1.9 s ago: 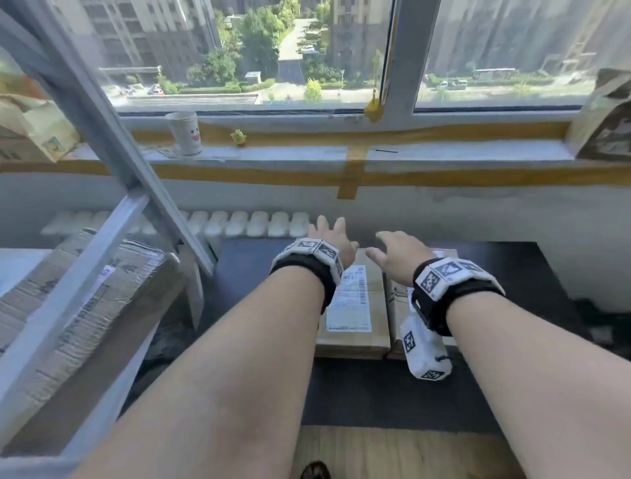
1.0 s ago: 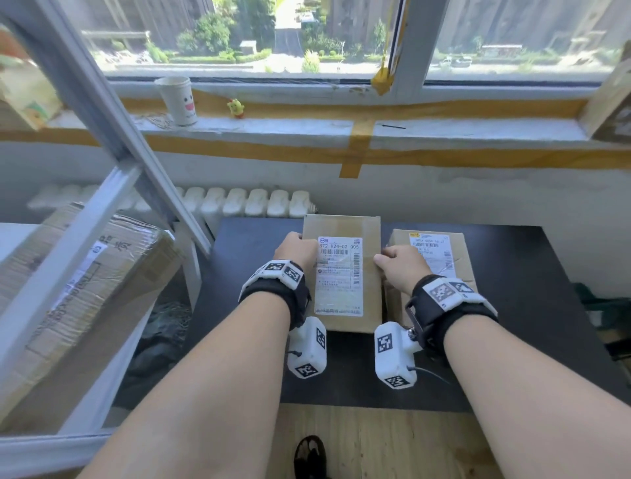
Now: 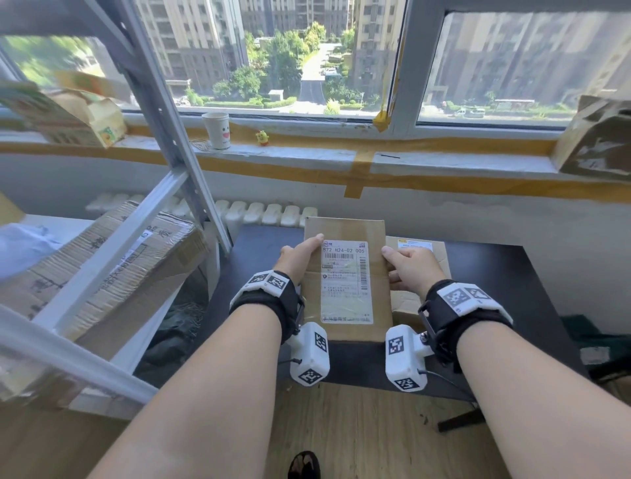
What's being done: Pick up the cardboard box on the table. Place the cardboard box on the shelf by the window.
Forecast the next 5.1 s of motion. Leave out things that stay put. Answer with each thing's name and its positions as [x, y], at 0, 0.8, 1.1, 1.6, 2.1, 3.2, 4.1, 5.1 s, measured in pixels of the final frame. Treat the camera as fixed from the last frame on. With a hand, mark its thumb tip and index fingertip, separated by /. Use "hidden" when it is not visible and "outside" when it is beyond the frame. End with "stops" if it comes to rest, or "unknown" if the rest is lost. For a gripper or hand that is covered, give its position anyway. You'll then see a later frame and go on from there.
flat cardboard box with long white label: [344, 279] [283, 353] [175, 435] outside outside hidden outside outside
left hand: [326, 230]/[309, 252] [250, 292]/[270, 320] [133, 357]/[162, 385] outside outside unknown
right hand: [382, 249]/[377, 263] [310, 286]/[308, 316] [211, 355]/[210, 386] outside/[107, 444] outside unknown

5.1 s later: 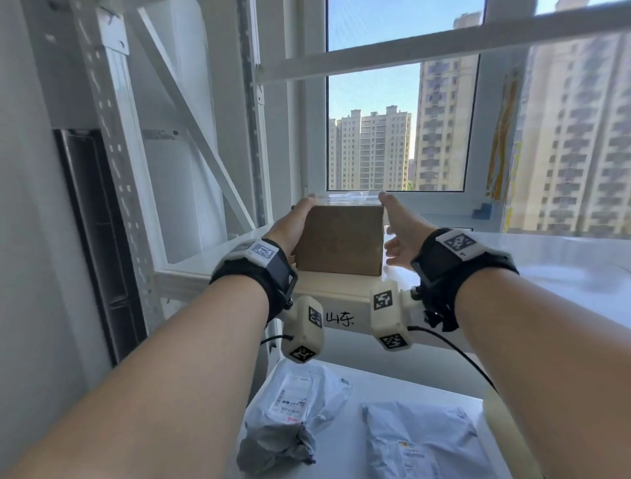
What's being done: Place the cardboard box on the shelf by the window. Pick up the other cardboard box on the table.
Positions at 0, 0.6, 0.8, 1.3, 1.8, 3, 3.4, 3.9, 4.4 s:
left hand: [319, 194]/[326, 219] [442, 254]/[433, 231] [576, 356]/[566, 339] outside unknown
right hand: [376, 194]/[382, 223] [512, 276]/[518, 266] outside unknown

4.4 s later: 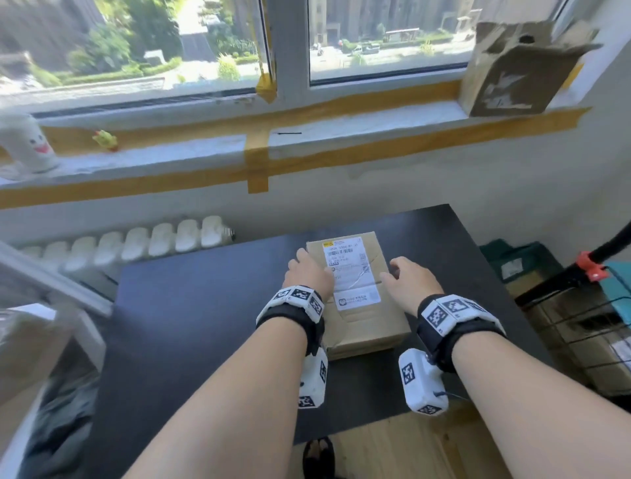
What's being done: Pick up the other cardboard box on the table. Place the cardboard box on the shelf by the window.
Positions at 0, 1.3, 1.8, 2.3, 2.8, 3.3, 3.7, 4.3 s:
creased cardboard box with yellow-marked label: [356, 293] [361, 299] [363, 348] [263, 478] outside hidden hidden hidden
left hand: [325, 269]/[304, 257] [327, 274]/[316, 295] [313, 316]/[278, 331] [163, 471]/[154, 468] outside unknown
right hand: [384, 274]/[389, 267] [388, 277]/[390, 290] [392, 302]/[393, 323] [286, 428]/[284, 437] outside unknown

